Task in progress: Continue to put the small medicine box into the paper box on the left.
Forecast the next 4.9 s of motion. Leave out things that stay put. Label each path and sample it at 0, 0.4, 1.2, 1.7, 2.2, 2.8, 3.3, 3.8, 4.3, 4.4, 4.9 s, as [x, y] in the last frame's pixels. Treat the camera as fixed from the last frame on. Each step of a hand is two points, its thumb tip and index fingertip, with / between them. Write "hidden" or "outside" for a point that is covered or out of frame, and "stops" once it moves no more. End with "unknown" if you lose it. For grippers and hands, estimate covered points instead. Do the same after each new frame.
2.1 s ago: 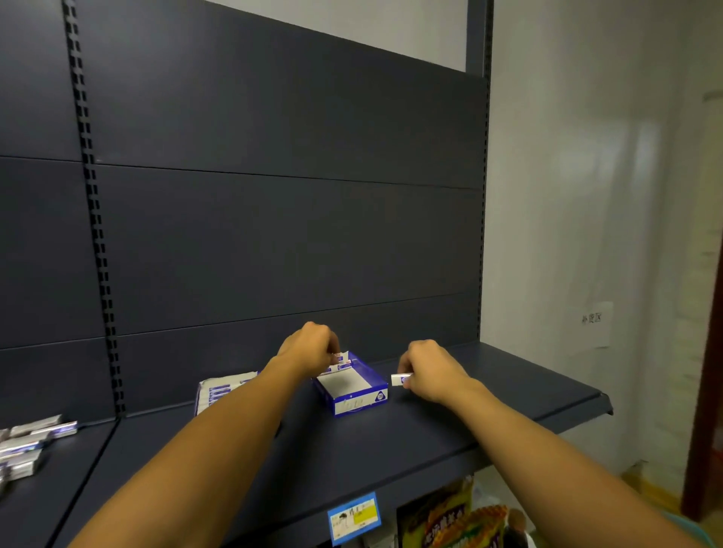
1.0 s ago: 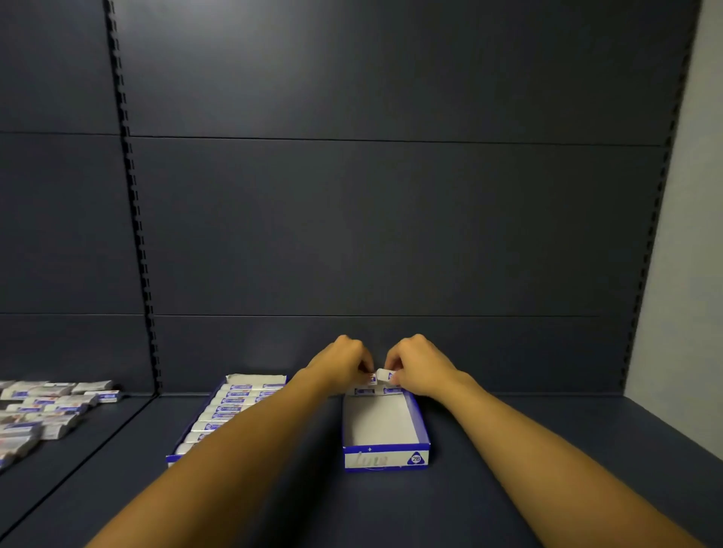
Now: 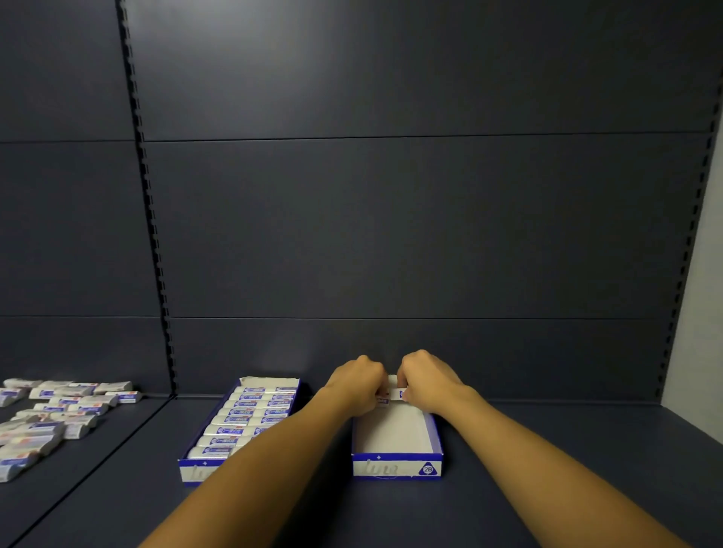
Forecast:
left hand: [372, 392]/[377, 386] [370, 388]/[380, 388] [374, 390]/[379, 387] [368, 379]/[375, 377] [319, 393]/[322, 386] [217, 467]/[219, 444] outside outside outside outside outside
right hand: [411, 388]/[405, 388] [412, 388]/[405, 386] [402, 395]/[401, 385] [416, 395]/[398, 382] [396, 407]/[392, 380] [380, 478]/[377, 447] [207, 535]/[224, 487] [12, 522]/[46, 483] outside outside [22, 414]/[32, 400]

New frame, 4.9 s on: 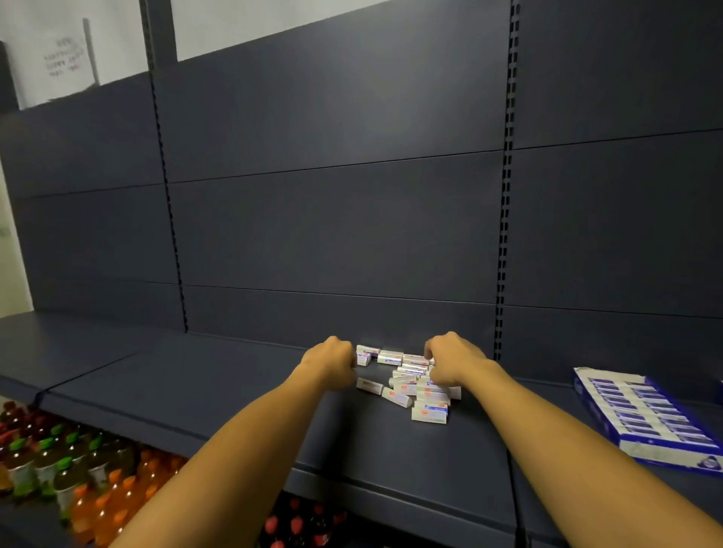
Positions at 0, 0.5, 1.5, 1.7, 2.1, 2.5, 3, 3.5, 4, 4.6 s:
small white medicine box: [363, 357] [363, 357] [334, 356] [327, 354] [318, 346] [319, 344] [372, 341] [470, 376] [594, 462] outside
small white medicine box: [390, 359] [390, 359] [390, 359] [386, 365] [389, 368] [394, 365] [470, 364] [612, 414] outside outside
left hand: [343, 370]/[345, 372] [333, 355]/[338, 355] [325, 358]/[333, 350] [317, 354]/[326, 349] [308, 349]/[316, 346] [308, 342]/[317, 342] [359, 339]/[368, 341] [448, 368]/[460, 372] [570, 457]/[566, 459] outside
right hand: [445, 372]/[433, 363] [414, 360]/[402, 352] [373, 353]/[364, 353] [365, 353]/[359, 352] [362, 357]/[358, 355] [360, 354]/[357, 353] [427, 355]/[422, 353] [573, 412]/[565, 408] outside outside

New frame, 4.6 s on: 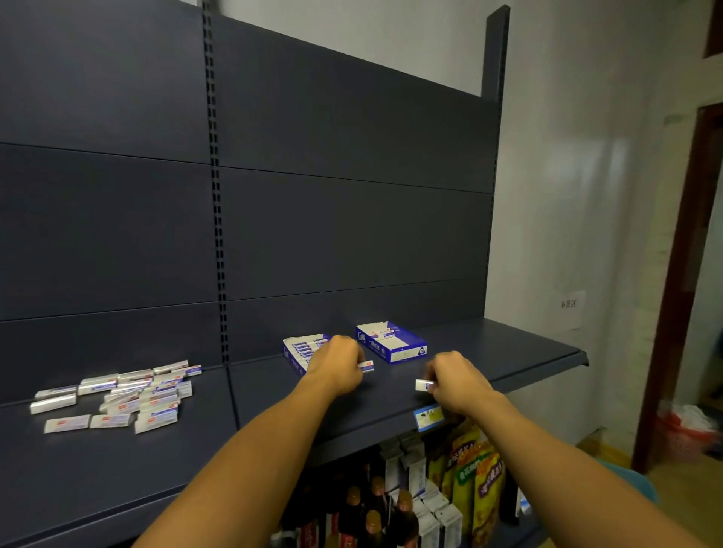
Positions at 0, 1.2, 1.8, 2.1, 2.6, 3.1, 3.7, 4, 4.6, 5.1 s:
small white medicine box: [366, 366] [381, 323] [383, 325] [381, 335] [380, 337] [381, 337] [382, 339] [382, 339] [380, 339] hidden
small white medicine box: [425, 385] [408, 325] [393, 319] [389, 328] [390, 332] [389, 334] [389, 338] [388, 338] [391, 336] hidden
left hand: [353, 366]/[360, 363] [375, 326]/[375, 322] [375, 325]/[376, 324] [372, 336]/[374, 333] [373, 336]/[371, 334] [372, 330]/[369, 327] [374, 330]/[370, 330] [372, 330]/[369, 332] [363, 326]/[363, 318] [316, 342]/[313, 344]
right hand: [427, 386]/[427, 383] [411, 326]/[405, 324] [391, 322]/[388, 319] [390, 330]/[385, 328] [389, 329]/[383, 328] [392, 329]/[385, 327] [388, 333]/[384, 331] [387, 333]/[385, 332] [392, 321]/[383, 317] [383, 326]/[372, 317]

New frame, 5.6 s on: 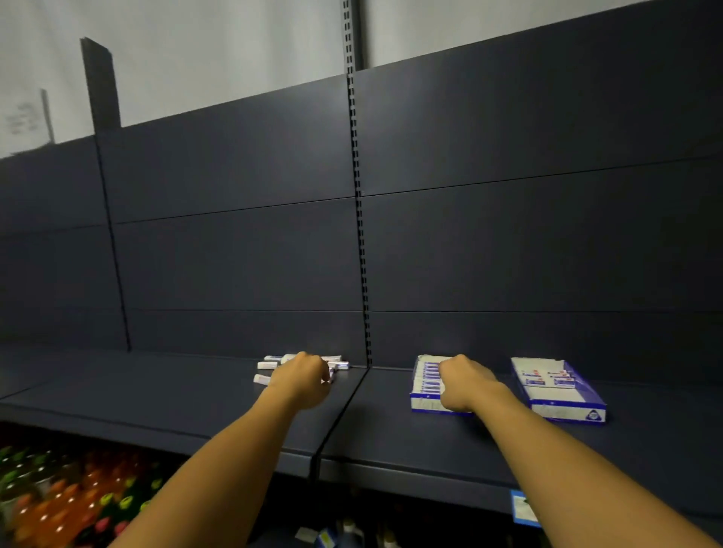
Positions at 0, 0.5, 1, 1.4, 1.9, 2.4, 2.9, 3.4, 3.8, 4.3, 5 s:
small white medicine box: [262, 380] [262, 380] [262, 380] [262, 380] [262, 380] [262, 380] [263, 383] [259, 377] [256, 377] [253, 382] [295, 357]
small white medicine box: [278, 386] [278, 386] [278, 386] [278, 386] [278, 386] [278, 386] [278, 386] [276, 388] [273, 386] [272, 386] [343, 377]
left hand: [324, 380]/[326, 380] [253, 385]/[260, 381] [235, 374]/[243, 369] [230, 386]/[239, 376] [240, 371]/[249, 365] [259, 361]/[269, 360] [264, 380]/[265, 381] [258, 385]/[262, 371] [256, 383]/[259, 375] [249, 388]/[256, 380] [294, 365]/[297, 357]
right hand: [450, 392]/[447, 380] [361, 392]/[361, 385] [309, 380]/[312, 368] [295, 387]/[295, 371] [276, 374]/[279, 362] [280, 363]/[283, 357] [278, 368]/[280, 363] [280, 381]/[278, 382] [273, 384]/[273, 382] [268, 390]/[269, 383] [341, 382]/[344, 377]

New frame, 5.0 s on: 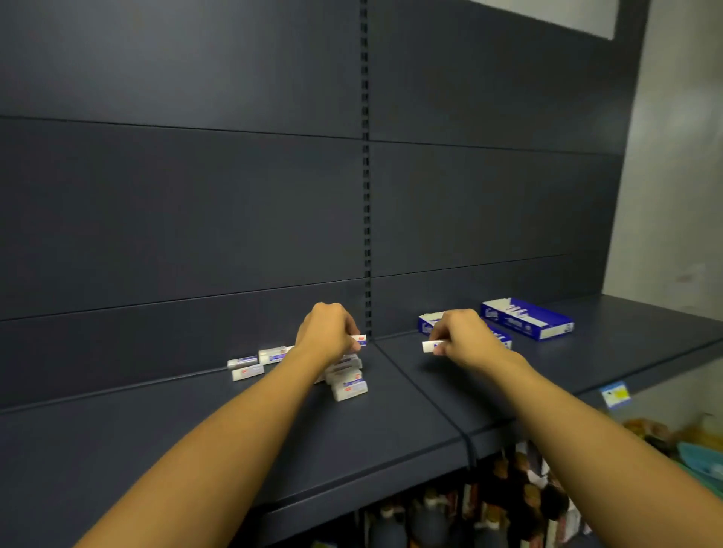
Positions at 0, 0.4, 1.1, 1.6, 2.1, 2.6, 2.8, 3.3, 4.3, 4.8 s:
small white medicine box: [357, 340] [441, 351] [560, 351] [563, 326] [532, 300] [526, 299] [526, 300] [519, 313] stops
small white medicine box: [434, 346] [530, 351] [658, 370] [645, 338] [591, 299] [553, 294] [544, 295] [532, 309] [531, 313] [531, 316]
left hand: [357, 350]/[355, 340] [437, 357]/[437, 350] [544, 355]/[543, 347] [552, 327]/[547, 321] [524, 302]/[521, 297] [518, 299]/[514, 295] [517, 301]/[513, 298] [512, 312]/[506, 309] stops
right hand: [435, 352]/[432, 346] [534, 353]/[526, 347] [666, 369]/[658, 367] [643, 338]/[636, 332] [592, 300]/[586, 298] [551, 296]/[546, 293] [541, 296]/[535, 294] [529, 310]/[523, 308] [527, 315]/[525, 310] [525, 316]/[522, 314]

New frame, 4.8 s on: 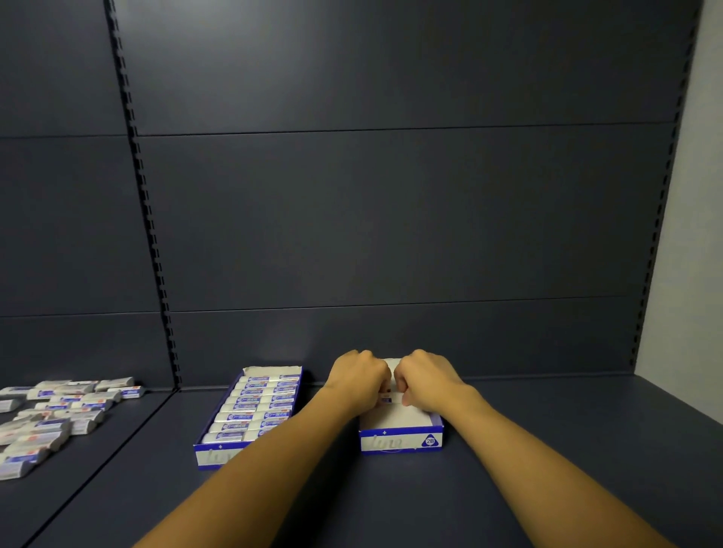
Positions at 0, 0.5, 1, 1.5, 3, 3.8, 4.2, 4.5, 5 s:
small white medicine box: [8, 406] [8, 406] [8, 406] [8, 406] [8, 406] [8, 406] outside outside outside
small white medicine box: [38, 395] [38, 395] [38, 395] [38, 395] [38, 395] [38, 395] [37, 395] [36, 393] [18, 404]
left hand: [379, 387]/[381, 378] [327, 361]/[338, 360] [188, 384]/[193, 394] outside outside outside outside outside outside
right hand: [404, 395]/[402, 389] [390, 353]/[380, 339] [307, 375]/[299, 362] [130, 443]/[161, 415] [44, 378]/[45, 368] [53, 387]/[52, 384] [49, 386]/[44, 385] [42, 392]/[36, 390] [19, 407]/[8, 401]

